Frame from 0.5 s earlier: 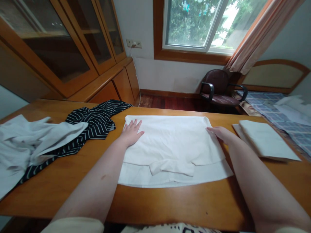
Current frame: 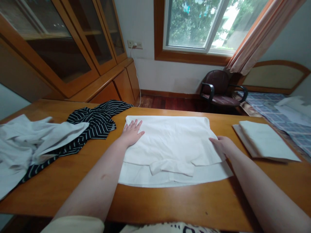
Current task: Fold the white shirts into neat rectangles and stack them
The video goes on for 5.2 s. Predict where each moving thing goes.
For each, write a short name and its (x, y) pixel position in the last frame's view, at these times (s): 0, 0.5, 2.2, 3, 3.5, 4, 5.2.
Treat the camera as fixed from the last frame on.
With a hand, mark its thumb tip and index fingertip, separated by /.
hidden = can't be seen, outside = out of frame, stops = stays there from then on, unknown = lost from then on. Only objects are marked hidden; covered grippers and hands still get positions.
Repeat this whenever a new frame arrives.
right hand: (209, 139)/(211, 142) (206, 121)/(207, 124) (203, 125)/(207, 128) (211, 143)/(216, 147) (215, 148)/(218, 147) (223, 159)/(218, 151) (217, 157)/(219, 157)

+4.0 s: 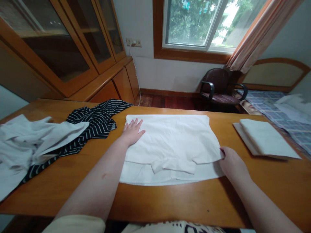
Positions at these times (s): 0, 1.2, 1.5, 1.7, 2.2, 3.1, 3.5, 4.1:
right hand: (224, 157)/(219, 150) (218, 155)/(220, 155) (231, 143)/(226, 148) (214, 132)/(217, 139) (208, 123)/(209, 126) (206, 121)/(210, 124) (206, 120)/(207, 122) (208, 118)/(211, 124)

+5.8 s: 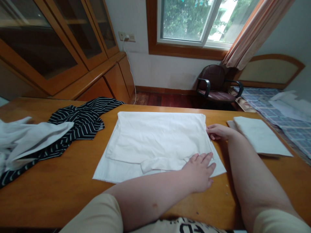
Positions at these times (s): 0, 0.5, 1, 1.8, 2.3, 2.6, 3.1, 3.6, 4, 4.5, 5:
left hand: (215, 180)/(215, 164) (214, 180)/(211, 156) (214, 182)/(213, 162) (214, 181)/(213, 163) (215, 181)/(214, 165) (214, 181)/(212, 169) (177, 136)/(174, 126) (137, 136)/(134, 126) (138, 137)/(134, 125) (132, 133)/(122, 126) (159, 126)/(155, 116)
right hand: (204, 134)/(208, 135) (206, 132)/(210, 135) (205, 132)/(210, 134) (201, 122)/(205, 125) (207, 120)/(208, 119) (186, 131)/(187, 122) (186, 134)/(188, 123) (195, 137)/(197, 127) (176, 141)/(179, 129) (188, 146)/(191, 133) (188, 146)/(190, 134)

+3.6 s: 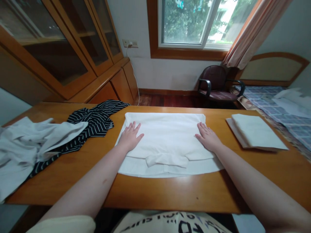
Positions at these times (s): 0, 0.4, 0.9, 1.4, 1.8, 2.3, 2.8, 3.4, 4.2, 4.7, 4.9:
white collared shirt: (166, 143) (165, 143) (166, 143) (166, 144) (166, 144) (165, 144) (166, 144) (164, 144) (164, 151) (167, 148) (168, 137)
left hand: (142, 134)/(139, 124) (143, 134)/(140, 124) (138, 131)/(129, 125) (162, 124)/(158, 116) (140, 121)/(134, 114) unknown
right hand: (196, 134)/(198, 125) (178, 137)/(180, 126) (189, 142)/(192, 131) (189, 142)/(191, 131) (187, 137)/(190, 130) (173, 119)/(176, 113) (198, 118)/(203, 115) (200, 118)/(205, 112) (204, 142)/(202, 142) (201, 128)/(200, 126) (205, 121)/(206, 120)

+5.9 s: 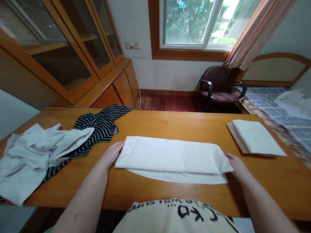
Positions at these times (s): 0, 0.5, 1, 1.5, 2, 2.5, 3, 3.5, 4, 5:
white collared shirt: (172, 157) (170, 152) (169, 149) (168, 149) (168, 148) (167, 152) (167, 153) (167, 154) (168, 154) (172, 151)
left hand: (125, 143)/(126, 146) (128, 143)/(128, 144) (126, 141)/(126, 142) (124, 141)/(121, 138) (169, 164)/(172, 163) (171, 158)/(171, 155) (170, 156)/(168, 142) (155, 159)/(150, 145) (160, 148)/(153, 136) (140, 144)/(135, 134)
right hand: (220, 157)/(220, 159) (216, 149)/(214, 152) (214, 150)/(211, 148) (211, 152)/(212, 150) (212, 149)/(212, 150) (210, 152)/(213, 151) (170, 154)/(170, 140) (193, 148)/(198, 138) (195, 148)/(202, 138) (149, 160)/(152, 143)

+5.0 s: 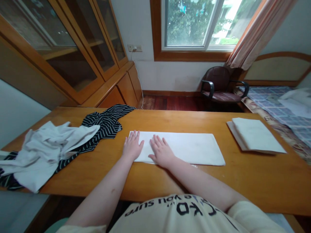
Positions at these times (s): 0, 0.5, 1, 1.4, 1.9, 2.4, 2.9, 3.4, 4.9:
white collared shirt: (173, 148) (172, 148) (172, 147) (172, 146) (171, 145) (171, 145) (181, 144) (187, 145) (186, 145)
right hand: (151, 155)/(154, 139) (180, 157)/(185, 142) (194, 154)/(198, 142) (165, 166)/(168, 148) (153, 173)/(160, 149) (154, 172)/(159, 152) (153, 171)/(159, 155) (160, 170)/(159, 164) (168, 134)/(174, 136)

